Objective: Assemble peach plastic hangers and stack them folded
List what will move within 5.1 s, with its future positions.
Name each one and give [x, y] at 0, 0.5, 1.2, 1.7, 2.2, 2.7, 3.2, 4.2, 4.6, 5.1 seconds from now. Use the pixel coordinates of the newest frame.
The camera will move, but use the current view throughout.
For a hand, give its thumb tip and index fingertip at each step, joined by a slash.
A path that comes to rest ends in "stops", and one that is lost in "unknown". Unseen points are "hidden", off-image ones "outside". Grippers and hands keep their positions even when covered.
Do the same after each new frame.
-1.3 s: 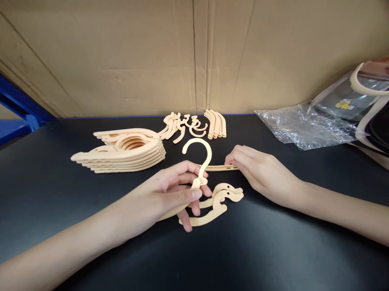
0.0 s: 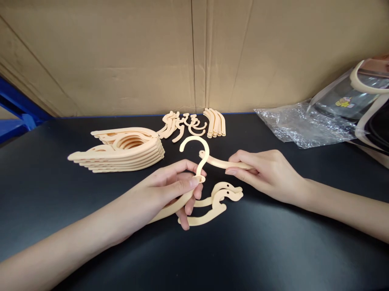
peach hanger hook with attached arm: [192, 188] [192, 187] [190, 185] [191, 188] [193, 191] [192, 191] [193, 194] [196, 196] [193, 193] [194, 194]
peach curved grooved hanger arm: [227, 165] [230, 151] [227, 176] [227, 178] [227, 176] [227, 182] [227, 182] [229, 179] [229, 181] [229, 184]
left hand: [205, 177]/[205, 187] [205, 175]/[207, 185] [207, 172]/[189, 202] [207, 178]/[201, 205] [208, 183]/[199, 211] [208, 181]/[206, 200] [211, 183]/[195, 221] [213, 190]/[216, 210] [209, 185]/[191, 215] [210, 185]/[190, 217]
right hand: [230, 170]/[231, 169] [238, 162]/[228, 152] [226, 182]/[220, 173] [227, 179]/[223, 171] [228, 177]/[225, 169] [226, 186]/[224, 177] [228, 182]/[226, 174] [229, 177]/[225, 172] [228, 182]/[225, 174] [228, 184]/[224, 176]

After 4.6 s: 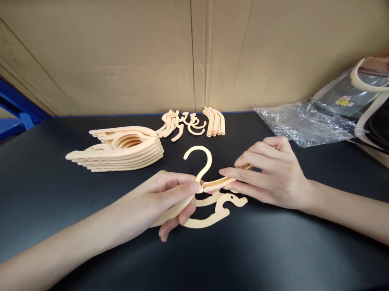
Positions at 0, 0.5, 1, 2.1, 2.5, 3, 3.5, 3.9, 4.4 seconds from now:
peach hanger hook with attached arm: [192, 192] [192, 193] [193, 194] [196, 195] [195, 195] [193, 202] [200, 218] [202, 224] [204, 222]
peach curved grooved hanger arm: [228, 180] [228, 183] [227, 184] [228, 188] [228, 188] [230, 193] [248, 187] [233, 181] [226, 181]
left hand: [208, 184]/[190, 214] [209, 184]/[189, 216] [207, 184]/[187, 218] [203, 195]/[189, 219] [199, 200]/[192, 218] [196, 203]/[187, 216] [206, 216]/[196, 223] [210, 222]/[191, 232] [211, 223]/[196, 224]
right hand: [227, 181]/[224, 173] [227, 182]/[223, 174] [229, 180]/[229, 176] [228, 190]/[227, 180] [229, 192]/[227, 180] [229, 200]/[228, 184] [237, 190]/[227, 186] [236, 187]/[218, 181] [230, 195]/[215, 184]

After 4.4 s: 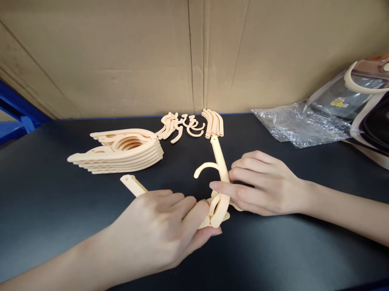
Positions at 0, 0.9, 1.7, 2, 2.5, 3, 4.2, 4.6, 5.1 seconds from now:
peach hanger hook with attached arm: [203, 222] [234, 173] [249, 156] [247, 178] [244, 176] [234, 187] [229, 190] stops
peach curved grooved hanger arm: [224, 182] [230, 142] [251, 122] [241, 134] [241, 137] [230, 151] [225, 161] stops
peach notched hanger end piece: [212, 199] [212, 199] [212, 199] [216, 198] [215, 194] [198, 197] [214, 211] [205, 200] [191, 200]
left hand: [209, 222]/[195, 224] [204, 197]/[213, 182] [205, 202]/[214, 172] [206, 203]/[214, 195] [197, 191]/[200, 196] [185, 182]/[194, 181] [209, 211]/[202, 222] [204, 207]/[206, 209] [189, 197]/[195, 205]
right hand: [228, 195]/[213, 185] [239, 150]/[233, 152] [248, 128]/[254, 130] [239, 133]/[243, 138] [243, 128]/[241, 140] [228, 158]/[228, 153] [229, 214]/[236, 207] [227, 205]/[230, 201] [224, 193]/[224, 189]

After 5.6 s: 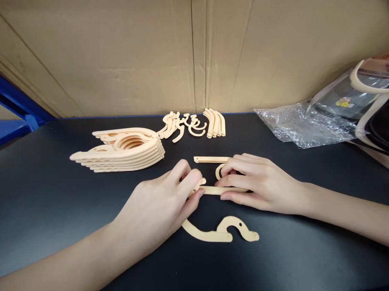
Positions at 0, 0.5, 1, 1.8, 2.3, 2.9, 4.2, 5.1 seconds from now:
peach hanger hook with attached arm: [231, 191] [236, 201] [235, 193] [237, 197] [237, 189] [237, 188] [238, 183] [238, 187]
peach curved grooved hanger arm: [226, 160] [224, 158] [225, 157] [232, 160] [227, 156] [236, 159] [232, 158] [232, 161]
peach notched hanger end piece: [190, 192] [190, 186] [191, 190] [194, 193] [195, 193] [195, 194] [198, 194] [197, 202]
left hand: [197, 185]/[193, 187] [197, 183]/[188, 193] [200, 187]/[186, 199] [201, 193]/[191, 202] [200, 191]/[189, 202] [202, 193]/[192, 202] [206, 197]/[200, 200] [215, 205]/[192, 210]
right hand: [224, 197]/[226, 191] [224, 197]/[227, 193] [226, 203]/[229, 198] [225, 211]/[230, 201] [224, 200]/[230, 193] [228, 194]/[223, 191] [225, 194]/[229, 193] [224, 201]/[232, 200]

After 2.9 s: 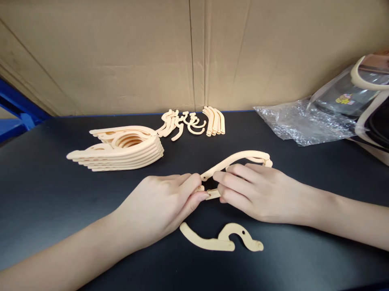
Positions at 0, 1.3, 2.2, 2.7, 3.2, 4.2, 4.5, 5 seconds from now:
peach hanger hook with attached arm: [237, 186] [238, 181] [238, 185] [238, 187] [239, 189] [238, 190] [238, 192] [238, 203]
peach curved grooved hanger arm: [236, 157] [231, 157] [232, 159] [235, 160] [233, 163] [233, 164] [232, 165] [237, 157]
peach notched hanger end piece: [194, 192] [197, 193] [196, 201] [199, 205] [199, 203] [202, 205] [203, 205] hidden
left hand: [201, 191]/[191, 201] [206, 195]/[199, 198] [215, 203]/[191, 208] [208, 200]/[193, 212] [206, 199]/[195, 206] [203, 200]/[197, 206] [205, 202]/[196, 208] [208, 208]/[193, 215]
right hand: [227, 193]/[222, 189] [225, 192]/[229, 192] [224, 199]/[231, 199] [225, 199]/[230, 205] [223, 201]/[230, 201] [223, 203]/[232, 202] [221, 205]/[230, 203] [227, 177]/[228, 180]

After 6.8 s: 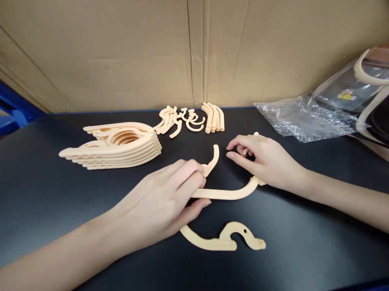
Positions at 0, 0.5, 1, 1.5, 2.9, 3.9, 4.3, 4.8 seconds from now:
peach hanger hook with attached arm: [234, 195] [232, 193] [232, 193] [232, 193] [228, 183] [224, 178] stops
peach curved grooved hanger arm: [259, 155] [259, 155] [260, 155] [260, 156] [269, 168] [262, 165] stops
peach notched hanger end piece: [205, 171] [206, 170] [207, 172] [207, 173] [201, 171] [205, 162] stops
peach notched hanger end piece: [225, 242] [225, 242] [225, 242] [225, 242] [225, 242] [228, 245] [228, 229] [226, 218]
left hand: [203, 197]/[202, 193] [202, 191]/[203, 186] [203, 191]/[200, 190] [204, 193]/[208, 180] [186, 176]/[195, 174] [201, 185]/[210, 170] [200, 185]/[210, 164] [200, 182]/[206, 165]
right hand: [230, 154]/[229, 154] [230, 155]/[229, 153] [229, 156]/[228, 153] [229, 156]/[228, 153] [230, 152]/[238, 160] [230, 244]/[215, 225] [234, 236]/[216, 229] [225, 224]/[229, 227]

